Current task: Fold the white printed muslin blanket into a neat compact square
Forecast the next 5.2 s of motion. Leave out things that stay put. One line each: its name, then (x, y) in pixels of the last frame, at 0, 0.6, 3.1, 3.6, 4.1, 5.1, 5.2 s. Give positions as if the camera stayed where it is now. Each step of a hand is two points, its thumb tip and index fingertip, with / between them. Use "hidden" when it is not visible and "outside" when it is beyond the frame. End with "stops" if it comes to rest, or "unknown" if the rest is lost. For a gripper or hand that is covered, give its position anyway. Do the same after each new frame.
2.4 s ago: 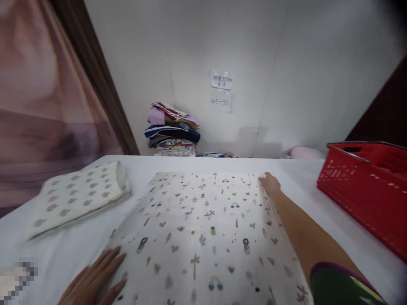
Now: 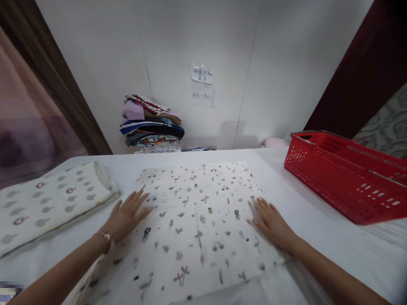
white printed muslin blanket: (201, 207) (199, 213) (201, 207) (201, 210) (207, 212) (201, 230) (200, 232)
left hand: (147, 208)/(147, 195) (113, 300)/(122, 268) unknown
right hand: (254, 220)/(252, 203) (312, 238)/(305, 232) (261, 190)/(262, 191) (255, 187)/(257, 180) (251, 195)/(252, 186) (266, 288)/(257, 266) (249, 297)/(241, 275)

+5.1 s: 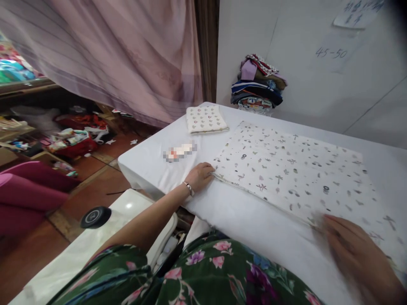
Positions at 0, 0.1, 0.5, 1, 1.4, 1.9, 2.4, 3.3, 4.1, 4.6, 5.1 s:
left hand: (213, 175)/(216, 172) (215, 176)/(217, 172) (219, 176)/(220, 175) (220, 174)/(221, 176) (222, 177)/(224, 177) (222, 177)/(223, 176) (225, 181)/(226, 181) (225, 175)/(224, 177) (243, 186)/(241, 188) (242, 184)/(242, 187) (228, 179)/(229, 181)
right hand: (326, 234)/(322, 221) (307, 224)/(303, 213) (263, 196)/(259, 191) (262, 198)/(259, 192) (266, 194)/(261, 193) (266, 194)/(260, 192) (267, 193)/(262, 190) (265, 193)/(261, 188) (265, 193)/(260, 188) (264, 194)/(259, 187) (266, 196)/(259, 188)

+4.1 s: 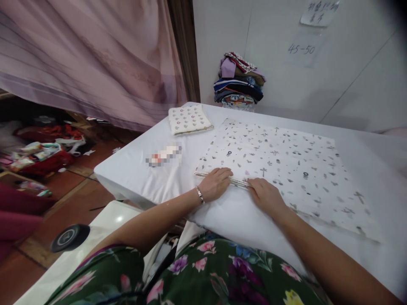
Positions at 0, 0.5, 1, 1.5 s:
left hand: (230, 183)/(229, 185) (228, 180)/(228, 184) (215, 178)/(216, 179) (187, 175)/(190, 173)

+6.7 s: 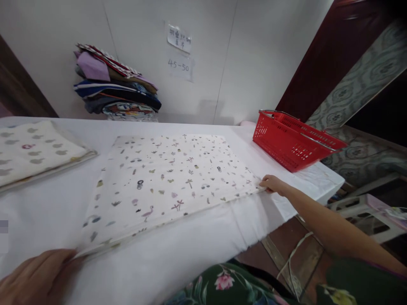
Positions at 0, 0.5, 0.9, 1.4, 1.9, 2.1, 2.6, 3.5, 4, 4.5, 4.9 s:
white printed muslin blanket: (177, 168) (177, 169) (180, 169) (180, 169) (184, 169) (184, 169) (184, 169) (186, 174) (187, 172) (185, 169) (183, 170)
right hand: (259, 183)/(263, 183) (260, 188)/(263, 188) (261, 188)/(261, 184) (238, 181)/(237, 169) (235, 183)/(230, 176) (224, 172)/(221, 164) (216, 161)/(217, 154) (217, 152)/(218, 148) (216, 150)/(219, 147) (215, 176)/(213, 167) (223, 189)/(219, 184)

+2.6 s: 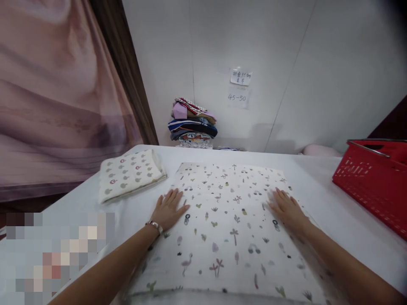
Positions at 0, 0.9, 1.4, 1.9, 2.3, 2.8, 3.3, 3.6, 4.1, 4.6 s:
white printed muslin blanket: (230, 205) (231, 208) (232, 207) (231, 208) (230, 218) (233, 224) (235, 220) stops
left hand: (186, 206)/(181, 192) (198, 173)/(193, 167) (194, 176)/(189, 169) (182, 232)/(183, 212) (167, 285)/(173, 261) (188, 293)/(192, 282) (202, 289)/(204, 278) (200, 284)/(204, 279) (203, 291)/(205, 273) (196, 284)/(204, 281)
right hand: (270, 204)/(271, 192) (271, 188)/(273, 183) (271, 186)/(275, 181) (268, 227)/(266, 211) (282, 265)/(276, 250) (249, 302)/(243, 292) (250, 289)/(244, 285) (245, 300)/(240, 288) (249, 291)/(239, 278) (250, 293)/(241, 288)

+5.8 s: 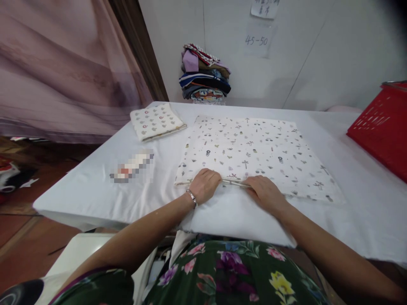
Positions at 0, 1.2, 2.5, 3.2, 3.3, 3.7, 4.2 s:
left hand: (220, 179)/(220, 182) (238, 182)/(237, 182) (241, 186)/(243, 188) (241, 188)/(241, 185) (237, 186)/(237, 185) (222, 185)/(225, 186) (223, 183)/(224, 183)
right hand: (249, 188)/(243, 182) (252, 186)/(248, 182) (256, 183)/(251, 184) (255, 185)/(249, 182) (255, 185)/(249, 182) (253, 186)/(245, 175) (250, 186)/(245, 184)

